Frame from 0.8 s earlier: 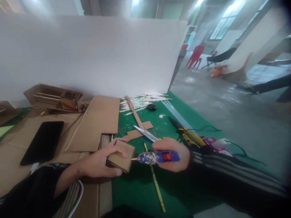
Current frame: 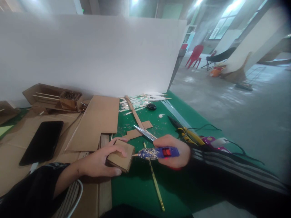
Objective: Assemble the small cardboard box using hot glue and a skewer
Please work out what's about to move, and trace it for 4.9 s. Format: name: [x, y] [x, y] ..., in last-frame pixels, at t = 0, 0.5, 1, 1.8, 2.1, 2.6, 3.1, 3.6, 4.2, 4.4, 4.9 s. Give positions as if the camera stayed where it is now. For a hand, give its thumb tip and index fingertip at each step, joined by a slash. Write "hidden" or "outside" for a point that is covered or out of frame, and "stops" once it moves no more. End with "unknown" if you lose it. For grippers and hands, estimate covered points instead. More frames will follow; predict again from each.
blue hot glue gun: [159, 153] [159, 151] [159, 149] [160, 147] [160, 147] [160, 146] [163, 155] [160, 165] [160, 163] [160, 162] [160, 160]
right hand: [158, 158]/[166, 156] [158, 156]/[166, 155] [159, 154]/[166, 153] [160, 152]/[166, 153] [159, 152]/[165, 152] [159, 151]/[165, 152] [161, 161]/[162, 157] [159, 171]/[161, 164] [158, 170]/[162, 162] [158, 168]/[163, 162] [158, 165]/[162, 159]

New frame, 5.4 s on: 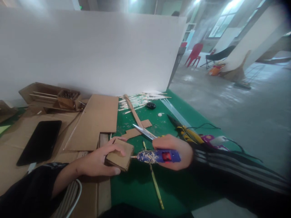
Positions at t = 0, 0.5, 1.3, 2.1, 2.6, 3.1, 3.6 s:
blue hot glue gun: [159, 156] [159, 159] [159, 155] [159, 153] [160, 151] [160, 150] [160, 149]

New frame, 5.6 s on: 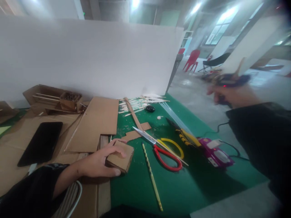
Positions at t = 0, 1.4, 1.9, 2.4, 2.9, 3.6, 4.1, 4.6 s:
blue hot glue gun: [227, 81] [194, 109] stops
right hand: [202, 90]/[205, 96] [202, 115]/[208, 114] [139, 147]/[132, 143] [138, 147]/[136, 150] [166, 128]/[167, 131] [136, 148]/[134, 148] [147, 127]/[147, 132] [138, 143]/[135, 144]

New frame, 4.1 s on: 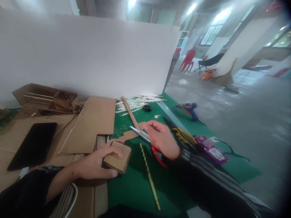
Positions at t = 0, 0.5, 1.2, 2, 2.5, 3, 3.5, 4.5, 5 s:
small closed cardboard box: [118, 157] [118, 157] [118, 157] [118, 157] [119, 155] [125, 151] stops
left hand: [115, 173]/[121, 159] [116, 173]/[121, 159] [116, 173]/[122, 159] [116, 174]/[122, 159] [118, 170]/[122, 155] [117, 154]/[119, 137] [144, 146]/[152, 141] [140, 142]/[142, 151] [131, 135]/[134, 143]
right hand: [144, 127]/[144, 131] [135, 143]/[132, 144] [139, 135]/[139, 138] [145, 130]/[141, 133] [148, 134]/[141, 133] [150, 139]/[140, 136] [152, 147]/[144, 146] [144, 147]/[138, 145] [146, 147]/[139, 141]

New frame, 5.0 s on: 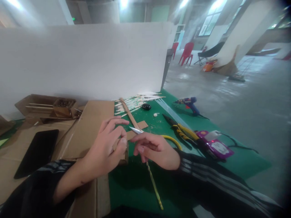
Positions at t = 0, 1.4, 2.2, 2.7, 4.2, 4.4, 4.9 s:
left hand: [122, 136]/[125, 144] [127, 134]/[123, 138] [130, 136]/[132, 136] [133, 140]/[139, 140] [128, 149]/[136, 138] [133, 151]/[140, 138] [134, 144]/[134, 137]
right hand: [137, 147]/[131, 142] [147, 143]/[137, 142] [146, 162]/[141, 170] [146, 166]/[140, 172] [141, 150]/[137, 153] [140, 149]/[136, 151] [137, 146]/[138, 145]

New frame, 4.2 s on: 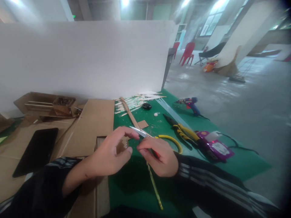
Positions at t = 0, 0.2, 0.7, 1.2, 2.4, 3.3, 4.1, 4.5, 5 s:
left hand: [129, 148]/[138, 137] [134, 150]/[141, 138] [135, 144]/[135, 137] [136, 144]/[140, 143] [132, 134]/[132, 134] [129, 143]/[123, 152] [131, 133]/[135, 129] [133, 134]/[133, 135] [132, 130]/[133, 130]
right hand: [142, 149]/[138, 152] [141, 148]/[137, 150] [138, 145]/[139, 145] [136, 144]/[139, 146] [147, 159]/[134, 159] [132, 167]/[134, 164] [134, 167]/[137, 166] [135, 165]/[138, 166] [135, 164]/[138, 166]

